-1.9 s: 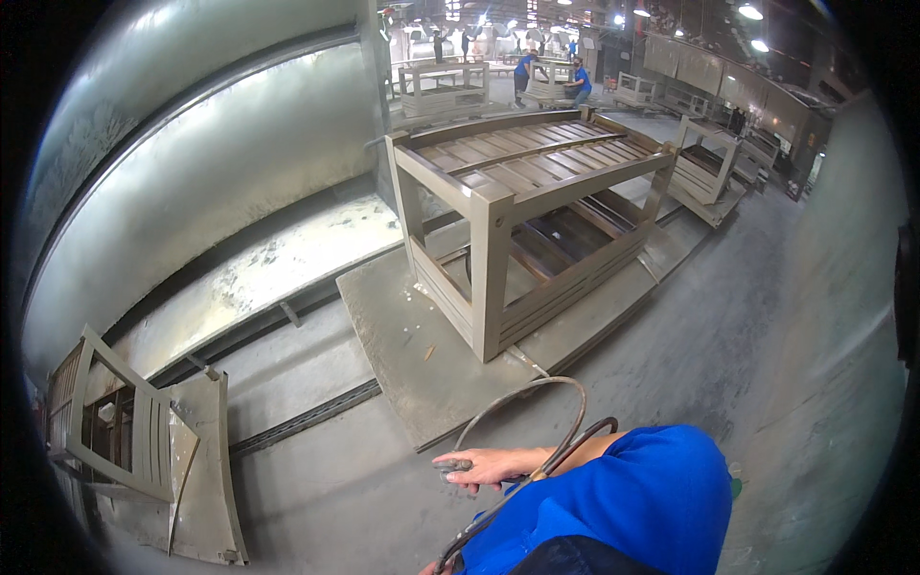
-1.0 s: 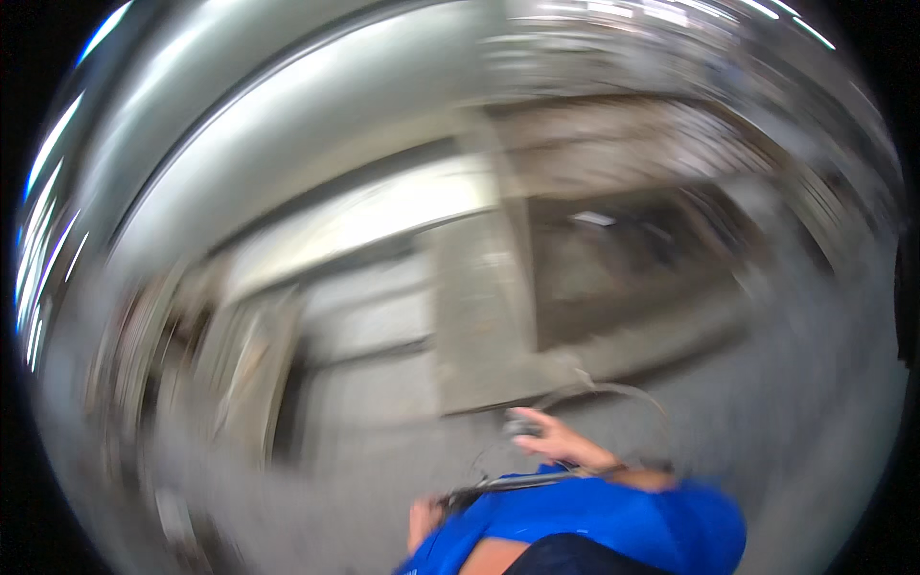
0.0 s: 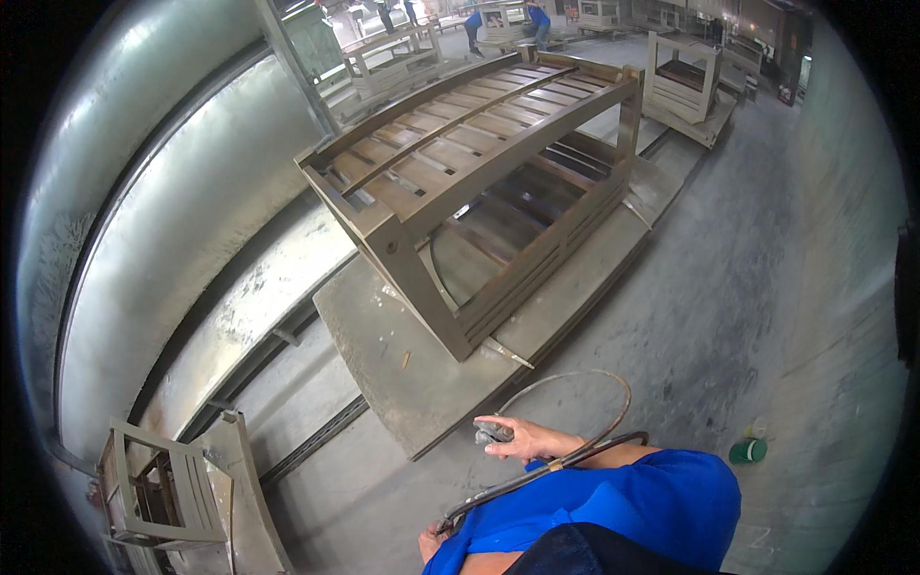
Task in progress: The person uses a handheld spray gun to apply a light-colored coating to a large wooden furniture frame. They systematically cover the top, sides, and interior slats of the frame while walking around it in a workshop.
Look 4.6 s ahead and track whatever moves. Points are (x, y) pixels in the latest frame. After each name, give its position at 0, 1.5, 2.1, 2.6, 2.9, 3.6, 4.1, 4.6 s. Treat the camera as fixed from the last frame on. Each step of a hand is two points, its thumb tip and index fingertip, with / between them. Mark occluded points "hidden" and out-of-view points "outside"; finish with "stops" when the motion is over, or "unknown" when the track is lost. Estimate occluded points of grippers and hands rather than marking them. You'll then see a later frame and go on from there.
metal spray gun: (494, 431) (493, 431) (490, 437) (484, 444) (475, 450) (394, 488) (329, 555) outside
paint-stained spray hose bundle: (525, 477) (523, 475) (520, 479) (516, 479) (510, 482) (476, 516) (419, 558) (423, 559)
left hand: (449, 528)/(450, 526) (448, 520)/(450, 516) (448, 524)/(449, 520) (444, 526)/(444, 523) (438, 529)/(438, 526) (403, 563)/(403, 562) outside outside
right hand: (487, 451)/(478, 420) (487, 451)/(476, 418) (485, 459)/(473, 427) (480, 465)/(466, 431) (471, 472)/(455, 438) (390, 498)/(379, 476) (319, 553)/(314, 542) outside

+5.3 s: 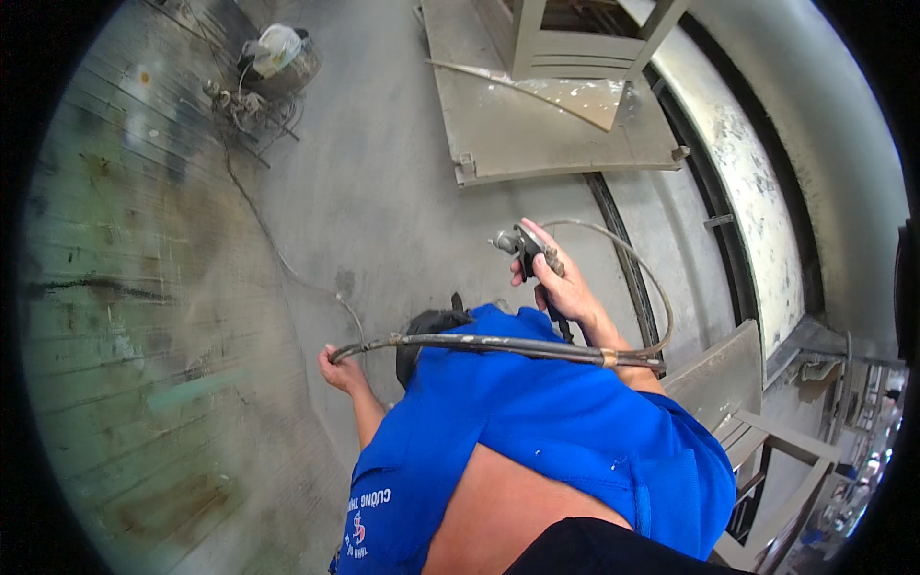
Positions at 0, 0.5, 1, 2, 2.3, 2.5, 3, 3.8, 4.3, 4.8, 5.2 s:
metal spray gun: (529, 250) (368, 142) (298, 130) (582, 102) (744, 18) outside outside outside outside hidden outside
paint-stained spray hose bundle: (496, 344) (404, 273) (385, 244) (407, 156) (404, 91) (441, 78) (499, 33) outside outside outside outside
left hand: (328, 345)/(329, 349) (251, 306)/(257, 310) (252, 316)/(260, 320) (316, 62)/(316, 63) (364, 4)/(360, 9) (414, 4)/(408, 10) (408, 7)/(409, 12) outside outside outside outside
right hand: (530, 257)/(523, 223) (358, 148)/(356, 134) (288, 140)/(286, 133) (588, 95)/(605, 100) (744, 16)/(744, 21) outside unknown

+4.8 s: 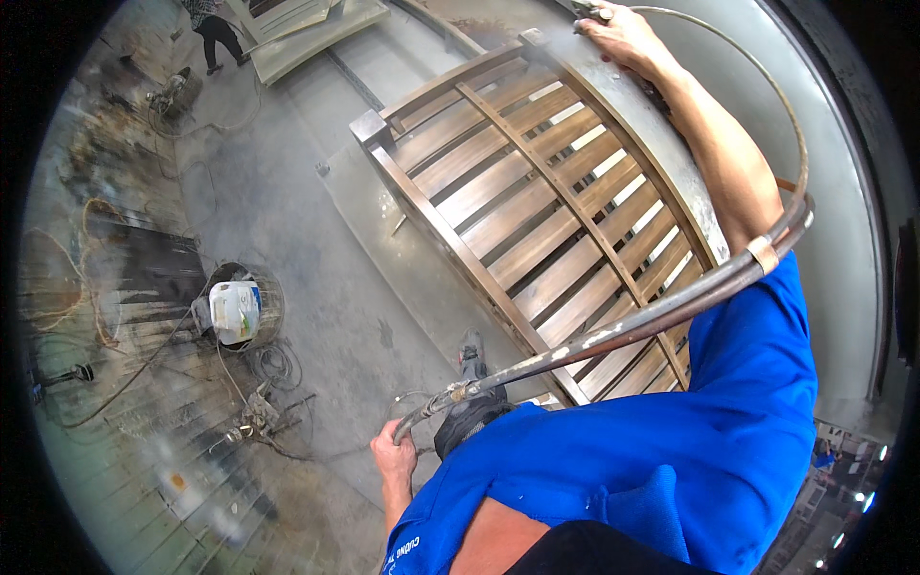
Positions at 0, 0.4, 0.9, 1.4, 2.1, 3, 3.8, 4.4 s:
metal spray gun: (589, 13) (597, 50) (615, 100) (638, 141) (698, 149) (747, 218) (749, 339) (759, 378)
paint-stained spray hose bundle: (611, 336) (638, 397) (637, 426) (642, 441) (659, 425) (656, 463) (660, 499) (667, 522)
left hand: (403, 425)/(404, 422) (409, 411)/(409, 414) (419, 416)/(419, 420) (428, 412)/(427, 415) (445, 414)/(442, 419) (451, 424)/(447, 427) (497, 499)/(493, 497) (514, 497)/(509, 501)
right hand: (576, 25)/(574, 1) (588, 62)/(587, 45) (612, 116)/(603, 102) (642, 160)/(637, 161) (692, 168)/(685, 142) (742, 234)/(732, 198) (749, 358)/(740, 335) (759, 393)/(752, 361)

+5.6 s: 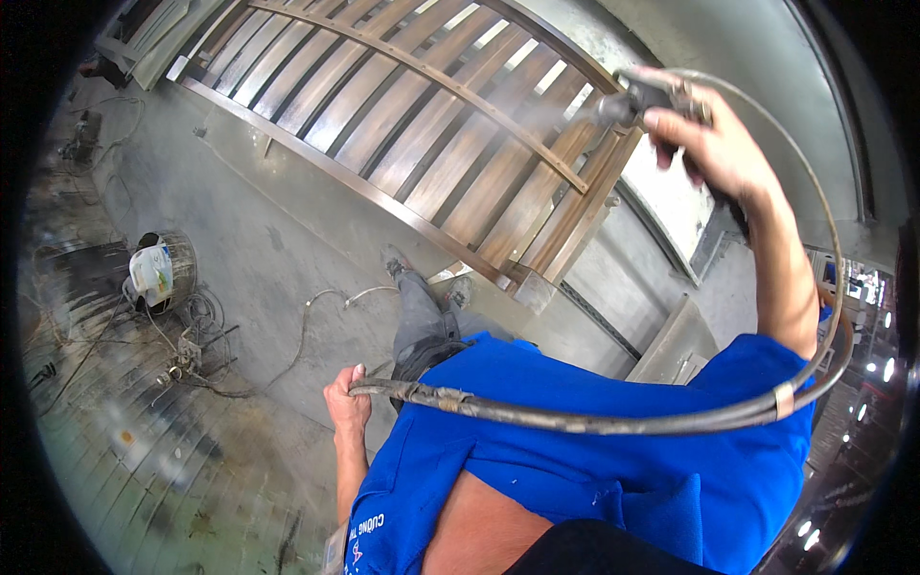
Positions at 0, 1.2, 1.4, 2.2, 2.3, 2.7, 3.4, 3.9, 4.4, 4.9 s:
metal spray gun: (654, 101) (544, 172) (552, 176) (599, 130) (566, 172) (610, 126) (632, 68) outside outside outside
paint-stained spray hose bundle: (597, 424) (308, 403) (281, 398) (320, 394) (285, 422) (332, 384) (344, 323) (311, 296) (357, 212) (385, 227)
left hand: (358, 366)/(359, 374) (237, 182)/(242, 175) (236, 167)/(240, 161) (241, 177)/(246, 169) (241, 179)/(246, 171) (240, 179)/(243, 172) (221, 170)/(224, 166) (209, 182)/(211, 180) (209, 215)/(209, 214) (231, 237)/(231, 238)
right hand: (654, 120)/(630, 83) (546, 190)/(524, 139) (549, 194)/(529, 146) (594, 155)/(576, 114) (566, 186)/(543, 145) (606, 146)/(592, 105) (612, 63)/(622, 70) outside outside outside

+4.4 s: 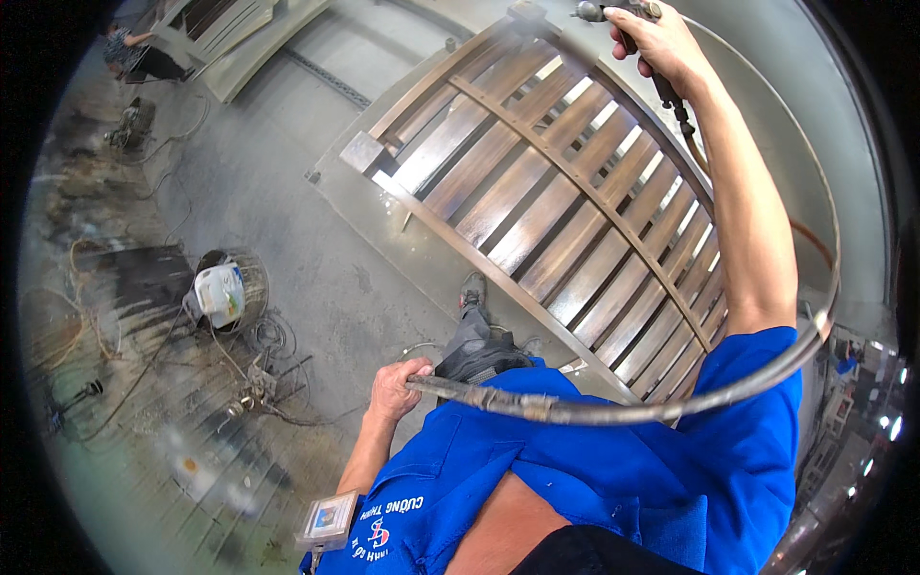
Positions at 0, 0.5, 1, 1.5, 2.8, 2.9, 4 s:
metal spray gun: (627, 11) (588, 58) (807, 301) (765, 398) (717, 465) (716, 467) (587, 460)
paint-stained spray hose bundle: (632, 414) (633, 414) (557, 485) (471, 456) (435, 444) (438, 442) (419, 455)
left hand: (429, 368)/(426, 365) (457, 395)/(454, 393) (466, 317)/(462, 316) (453, 243)/(456, 246) (355, 272)/(352, 268) (352, 268)/(348, 264) (387, 363)/(383, 356)
right hand: (612, 11)/outside (591, 64)/(574, 44) (805, 283)/(812, 268) (768, 390)/(763, 389) (720, 456)/(718, 457) (717, 460)/(715, 461) (586, 459)/(598, 456)

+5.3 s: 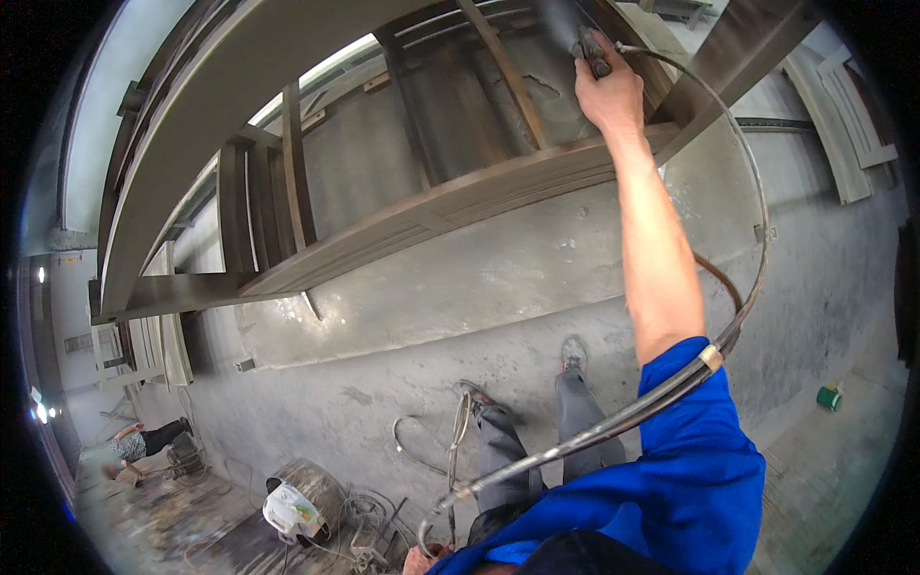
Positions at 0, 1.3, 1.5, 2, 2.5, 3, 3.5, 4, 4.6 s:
metal spray gun: (592, 53) (415, 59) (364, 82) (344, 102) (430, 124) (418, 67) (382, 72) (302, 133) (263, 149)
paint-stained spray hose bundle: (589, 436) (557, 435) (539, 426) (545, 431) (603, 454) (580, 411) (549, 380) (584, 423) (484, 390)
left hand: (446, 542)/(443, 545) (426, 542)/(426, 548) (430, 544)/(431, 551) (432, 549)/(433, 554) (441, 545)/(432, 551) (452, 547)/(447, 552) (431, 526)/(437, 535) (455, 528)/(457, 531) (410, 520)/(419, 528)
right hand: (576, 56)/(591, 26) (408, 66)/(412, 26) (357, 89)/(352, 54) (333, 108)/(330, 74) (429, 153)/(407, 113) (408, 77)/(406, 45) (370, 85)/(379, 68) (298, 147)/(312, 135) (253, 164)/(263, 145)

